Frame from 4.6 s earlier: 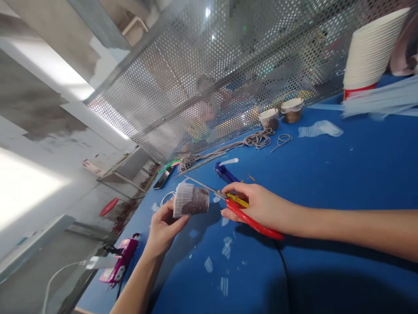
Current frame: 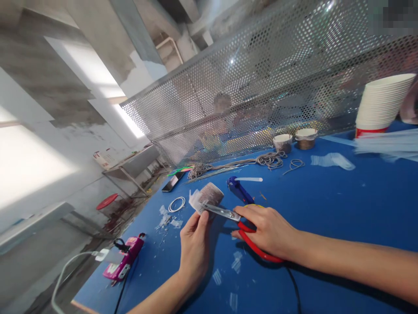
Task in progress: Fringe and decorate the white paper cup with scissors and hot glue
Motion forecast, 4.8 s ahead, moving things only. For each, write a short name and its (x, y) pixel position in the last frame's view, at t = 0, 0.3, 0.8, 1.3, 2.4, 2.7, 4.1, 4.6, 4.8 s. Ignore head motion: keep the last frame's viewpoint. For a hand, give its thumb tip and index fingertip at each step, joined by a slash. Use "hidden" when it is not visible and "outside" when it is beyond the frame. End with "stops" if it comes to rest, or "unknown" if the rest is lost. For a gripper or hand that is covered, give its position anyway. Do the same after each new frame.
paper cup wrapped in twine and white ribbon: (206, 198) (202, 195) (202, 196) (204, 196) (201, 215) (204, 217) (205, 226) (205, 223) (207, 216)
scissors with red and yellow handles: (240, 221) (232, 215) (231, 216) (232, 219) (247, 225) (251, 237) (276, 237) stops
left hand: (209, 211)/(212, 209) (204, 209)/(208, 205) (204, 209)/(207, 205) (206, 210)/(209, 205) (195, 214)/(193, 212) (197, 216)/(196, 216) (191, 233)/(197, 230) (192, 233)/(200, 229) (204, 225)/(203, 225)
right hand: (232, 234)/(233, 218) (226, 228)/(226, 211) (222, 228)/(227, 217) (225, 231)/(232, 226) (250, 226)/(240, 216) (251, 230)/(245, 228) (289, 249)/(266, 226) (284, 247)/(268, 226) (282, 247)/(267, 226)

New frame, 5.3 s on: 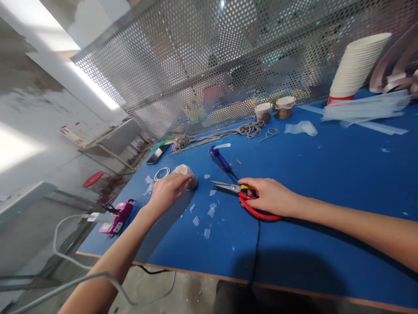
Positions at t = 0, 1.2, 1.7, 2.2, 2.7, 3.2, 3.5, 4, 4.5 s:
paper cup wrapped in twine and white ribbon: (186, 177) (183, 174) (184, 173) (187, 175) (179, 170) (173, 177) (173, 180) (176, 180) (185, 175)
scissors with red and yellow handles: (242, 190) (240, 190) (239, 191) (239, 190) (238, 191) (239, 191) (239, 191) (246, 188) (272, 163)
left hand: (187, 181)/(192, 178) (180, 164)/(184, 164) (177, 178)/(179, 179) (190, 163)/(192, 166) (170, 167)/(175, 165) (162, 187)/(167, 184) (163, 197)/(167, 192) (167, 198)/(172, 188) (172, 181)/(180, 181)
right hand: (246, 200)/(236, 186) (244, 199)/(235, 185) (244, 199)/(236, 186) (246, 199)/(236, 186) (245, 200)/(235, 186) (245, 200)/(234, 185) (245, 200)/(234, 188) (255, 195)/(243, 183) (279, 169)/(271, 162)

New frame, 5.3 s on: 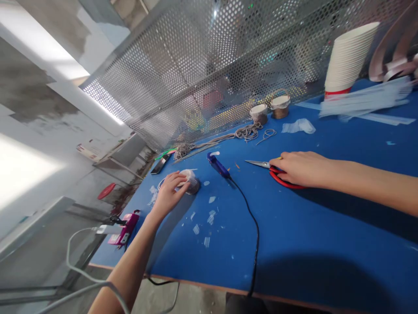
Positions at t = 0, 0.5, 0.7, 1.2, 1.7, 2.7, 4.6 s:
white ribbon scraps: (207, 225) (207, 225) (207, 225) (207, 225) (207, 225) (156, 205) (153, 203)
left hand: (188, 183)/(188, 184) (182, 186)/(190, 177) (185, 181)/(188, 179) (177, 181)/(178, 180) (163, 216)/(165, 210) (151, 245)/(153, 238) (154, 249)/(154, 244)
right hand: (279, 172)/(277, 171) (279, 171)/(277, 170) (279, 171)/(278, 171) (282, 170)/(282, 169) (258, 188)/(253, 191) (153, 234)/(160, 210) (139, 232)/(137, 225)

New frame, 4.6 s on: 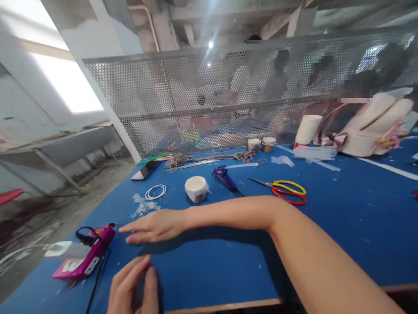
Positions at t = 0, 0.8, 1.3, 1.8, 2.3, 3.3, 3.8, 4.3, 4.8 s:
paper cup wrapped in twine and white ribbon: (197, 189) (197, 189) (197, 189) (197, 189) (202, 186) (215, 190) (214, 190) (204, 187) (206, 191)
left hand: (158, 269)/(161, 259) (193, 232)/(189, 214) (201, 229)/(191, 212) (188, 206)/(188, 205) (205, 185)/(204, 189) (216, 194)/(216, 197) (211, 192)/(209, 198) (201, 184)/(198, 190) (205, 194)/(201, 187)
right hand: (130, 246)/(122, 238) (220, 203)/(209, 201) (238, 207)/(228, 206) (242, 207)/(235, 209) (231, 210)/(230, 216) (226, 193)/(221, 197) (231, 199)/(224, 199) (227, 181)/(227, 175) (222, 178)/(221, 178)

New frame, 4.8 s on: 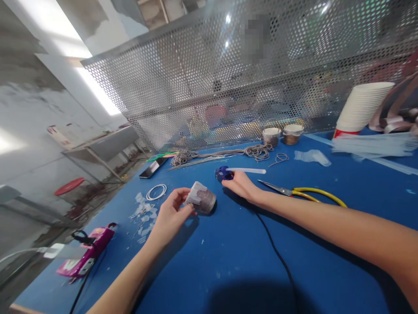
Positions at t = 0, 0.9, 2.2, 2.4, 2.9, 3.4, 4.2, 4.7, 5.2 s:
blue hot glue gun: (225, 175) (236, 195) (222, 205) (222, 206) (223, 207) (222, 206) (222, 208) (235, 201) (235, 202)
left hand: (195, 204)/(194, 194) (197, 203)/(199, 201) (194, 194)/(193, 198) (194, 195)/(193, 198) (194, 196)/(193, 199) (193, 197)/(193, 200) (194, 198)/(194, 199) (192, 199)/(195, 201) (198, 200)/(198, 202)
right hand: (224, 182)/(223, 181) (236, 209)/(230, 213) (223, 216)/(229, 218) (222, 217)/(229, 219) (224, 218)/(229, 220) (224, 218)/(230, 219) (225, 219)/(229, 220) (233, 211)/(239, 216) (232, 214)/(241, 218)

